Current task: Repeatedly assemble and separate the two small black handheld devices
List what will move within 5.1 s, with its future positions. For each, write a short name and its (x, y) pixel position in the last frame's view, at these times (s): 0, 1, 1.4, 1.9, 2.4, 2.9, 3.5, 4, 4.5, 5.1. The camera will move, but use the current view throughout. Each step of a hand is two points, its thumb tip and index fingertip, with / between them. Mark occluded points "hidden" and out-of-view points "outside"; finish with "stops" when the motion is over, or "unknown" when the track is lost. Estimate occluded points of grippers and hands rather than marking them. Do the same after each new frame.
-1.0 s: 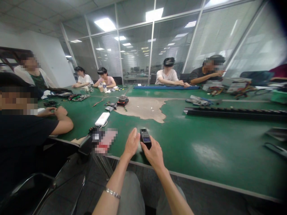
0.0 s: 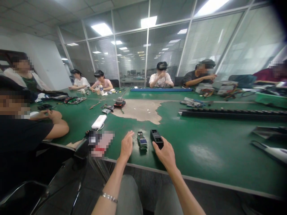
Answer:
black plastic device casing: (157, 139) (158, 139) (157, 139) (152, 136) (141, 137) (141, 141) (142, 139) (140, 139) (154, 135) (156, 141)
right hand: (155, 143)/(160, 137) (155, 143)/(164, 136) (156, 145)/(162, 136) (152, 142)/(158, 134) (140, 141)/(146, 132) (140, 147)/(146, 137) (141, 146)/(148, 138) (139, 144)/(145, 136) (152, 140)/(159, 133) (154, 147)/(164, 139)

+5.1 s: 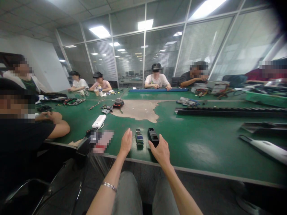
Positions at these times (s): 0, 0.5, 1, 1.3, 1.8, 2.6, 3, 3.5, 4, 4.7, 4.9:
black plastic device casing: (153, 137) (152, 137) (144, 132) (139, 132) (138, 136) (138, 136) (146, 129) (153, 136) (154, 137) (148, 132) (141, 131)
right hand: (151, 142)/(160, 135) (151, 141)/(159, 135) (144, 136)/(149, 131) (137, 136)/(144, 130) (136, 141)/(144, 133) (137, 141)/(141, 135) (145, 134)/(150, 129) (152, 141)/(157, 135) (151, 141)/(161, 134) (148, 137)/(152, 132) (140, 135)/(145, 130)

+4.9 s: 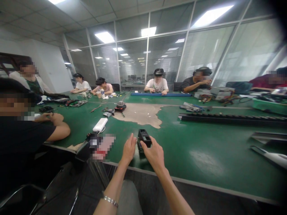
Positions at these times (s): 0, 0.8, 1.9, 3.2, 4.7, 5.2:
black plastic device casing: (144, 138) (142, 143) (143, 138) (155, 144) (142, 139) (141, 142)
right hand: (144, 142)/(148, 137) (140, 147)/(149, 137) (143, 143)/(148, 136) (153, 149)/(162, 141) (140, 144)/(147, 135) (140, 146)/(146, 138)

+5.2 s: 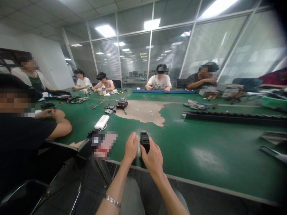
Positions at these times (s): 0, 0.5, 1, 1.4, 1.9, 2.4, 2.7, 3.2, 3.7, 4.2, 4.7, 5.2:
black plastic device casing: (145, 142) (146, 142) (145, 142) (147, 137) (159, 141) (159, 142) (159, 142) (158, 143) (158, 143) (154, 138) (146, 138) (144, 143)
right hand: (143, 146)/(150, 137) (141, 147)/(153, 138) (143, 147)/(151, 139) (146, 142)/(150, 135) (158, 144)/(163, 139) (156, 147)/(165, 140) (156, 147)/(166, 140) (157, 148)/(164, 140) (156, 148)/(163, 141) (153, 145)/(160, 136) (144, 142)/(152, 135) (143, 148)/(150, 139)

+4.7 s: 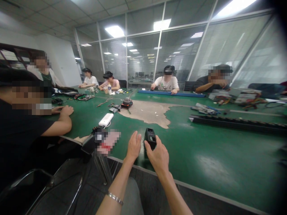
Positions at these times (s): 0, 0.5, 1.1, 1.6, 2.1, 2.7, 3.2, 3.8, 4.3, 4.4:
black plastic device casing: (150, 138) (148, 143) (149, 143) (149, 143) (157, 137) (166, 144) (165, 144) (166, 145) (164, 144) (163, 142)
right hand: (148, 142)/(156, 136) (146, 148)/(155, 140) (147, 149)/(156, 140) (147, 148)/(152, 140) (153, 144)/(159, 136) (164, 148)/(169, 142) (163, 150)/(169, 143) (161, 149)/(173, 141) (163, 149)/(168, 141) (162, 148)/(167, 140)

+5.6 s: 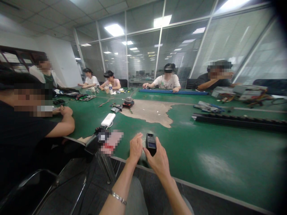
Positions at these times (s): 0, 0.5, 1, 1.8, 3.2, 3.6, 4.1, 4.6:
black plastic device casing: (151, 144) (150, 142) (163, 139) (167, 146) (152, 139) (150, 141) (152, 144) (152, 144)
left hand: (139, 138)/(145, 135) (141, 135)/(140, 131) (142, 135)/(140, 131) stops
right hand: (146, 149)/(157, 138) (147, 147)/(155, 138) (158, 143)/(169, 134) (163, 151)/(173, 141) (148, 144)/(157, 134) (147, 145)/(155, 135) (147, 151)/(160, 140) (147, 150)/(159, 141)

